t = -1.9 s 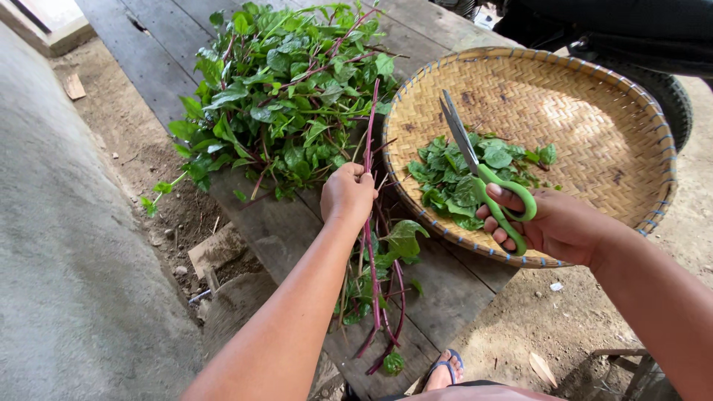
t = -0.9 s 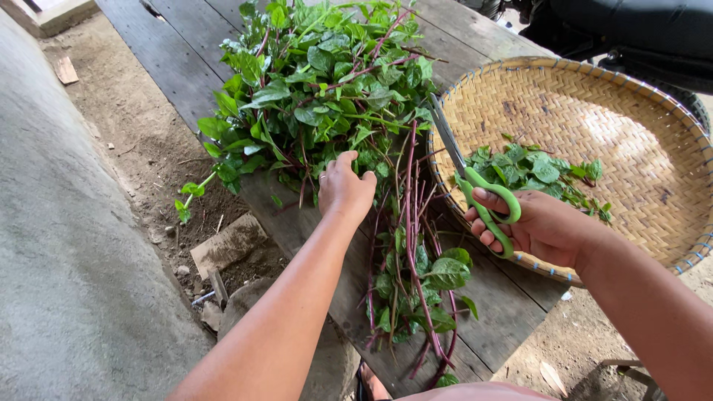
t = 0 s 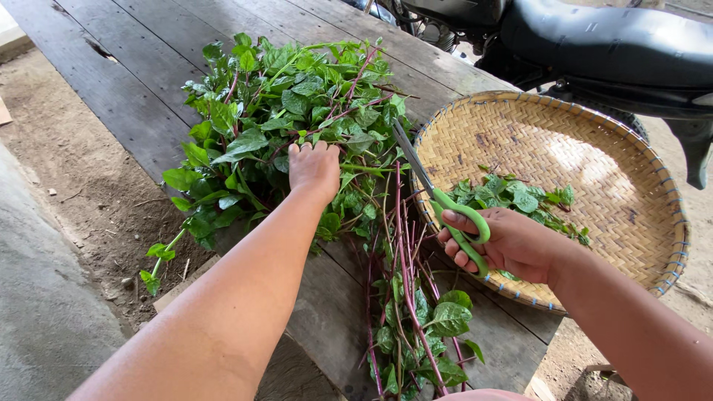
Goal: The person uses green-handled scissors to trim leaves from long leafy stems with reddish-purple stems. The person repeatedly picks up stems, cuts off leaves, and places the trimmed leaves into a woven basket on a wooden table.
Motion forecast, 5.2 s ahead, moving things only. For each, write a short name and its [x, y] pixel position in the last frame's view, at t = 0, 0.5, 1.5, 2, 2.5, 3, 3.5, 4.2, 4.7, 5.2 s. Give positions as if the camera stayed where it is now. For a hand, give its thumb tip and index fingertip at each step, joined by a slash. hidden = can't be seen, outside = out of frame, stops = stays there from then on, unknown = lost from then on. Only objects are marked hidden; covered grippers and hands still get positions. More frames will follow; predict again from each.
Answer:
green-handled scissors: [436, 198] [450, 195] [475, 203] [481, 165] [480, 160] [511, 169] [584, 216] [625, 225] [616, 224] [624, 223]
purple stem with a few broad leaves: [349, 111] [349, 111] [349, 111] [356, 108] [359, 107] [412, 79] [541, 110] [608, 124] [608, 133] [565, 108]
leafy green stem: [359, 168] [358, 131] [385, 174] [401, 160] stops
left hand: [327, 165]/[334, 156] [323, 140]/[324, 136] [356, 182]/[361, 162] [336, 118]/[327, 107] [333, 121]/[332, 117] [382, 91]/[379, 95] [486, 117]/[476, 121] [541, 129]/[528, 138] [541, 133]/[530, 142] [515, 137]/[512, 143]
right hand: [452, 213]/[445, 237] [468, 212]/[458, 235] [492, 220]/[480, 242] [497, 185]/[476, 205] [497, 186]/[478, 205] [532, 193]/[508, 213] [608, 243]/[590, 265] [646, 254]/[635, 277] [637, 258]/[630, 277] [639, 252]/[627, 274]

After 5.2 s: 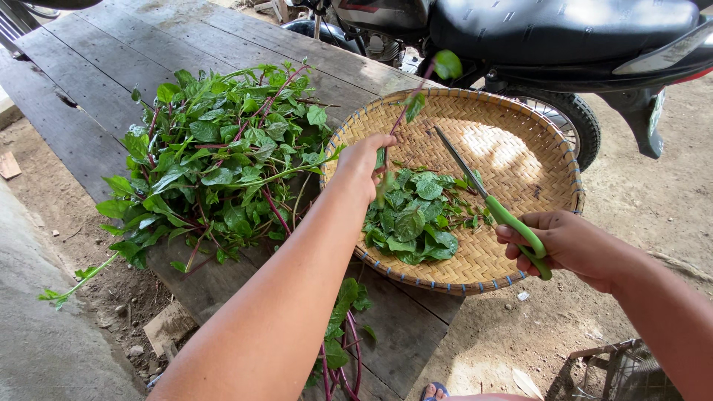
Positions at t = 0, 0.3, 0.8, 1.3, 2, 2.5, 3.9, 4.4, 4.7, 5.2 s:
green-handled scissors: [489, 202] [486, 197] [471, 222] [470, 214] [473, 218] [476, 221] [465, 221] [458, 227] [428, 230] [376, 243]
purple stem with a few broad leaves: [405, 108] [380, 125] [316, 132] [328, 138] [329, 117] [335, 116] [359, 65] [342, 104] [327, 147] [300, 284]
left hand: [389, 138]/[391, 144] [386, 140]/[387, 146] [375, 133]/[371, 135] [390, 131]/[391, 132] [398, 141]/[398, 144] [389, 133]/[386, 147] [400, 137]/[393, 120] [385, 162]/[382, 153] [340, 184]/[342, 178] [299, 225]/[307, 227]
right hand: [500, 226]/[502, 249] [499, 219]/[494, 240] [495, 239]/[487, 266] [498, 232]/[482, 257] [494, 232]/[487, 259] [497, 242]/[488, 268] [492, 241]/[483, 265] [483, 238]/[471, 263] [451, 240]/[444, 263] [397, 254]/[398, 279]

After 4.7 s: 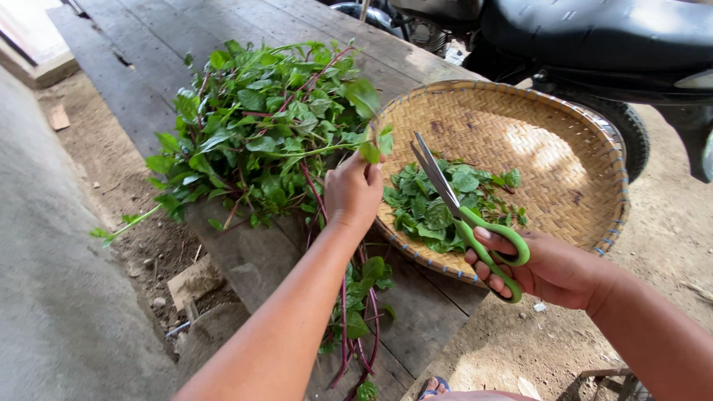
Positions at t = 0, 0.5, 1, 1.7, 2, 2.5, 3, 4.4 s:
green-handled scissors: [461, 217] [406, 224] [370, 213] [332, 178] [340, 180] [379, 172] [463, 176] [536, 196]
purple stem with a few broad leaves: [371, 125] [325, 257] [317, 272] [317, 272] [317, 272] [317, 272] [317, 272] hidden
curved purple stem with small leaves: hidden hidden [295, 127] [295, 127] [290, 127] [337, 84] [405, 103] [457, 159]
left hand: [377, 164]/[380, 158] [330, 201]/[337, 204] [302, 185]/[297, 162] [274, 137]/[273, 129] [271, 134]/[269, 131] [311, 116]/[308, 113] [362, 135]/[359, 131] [398, 168]/[397, 164]
right hand: [484, 229]/[472, 251] [427, 237]/[423, 263] [387, 224]/[386, 249] [344, 190]/[345, 215] [353, 190]/[353, 216] [394, 189]/[392, 213] [479, 193]/[469, 218] [557, 210]/[542, 234]

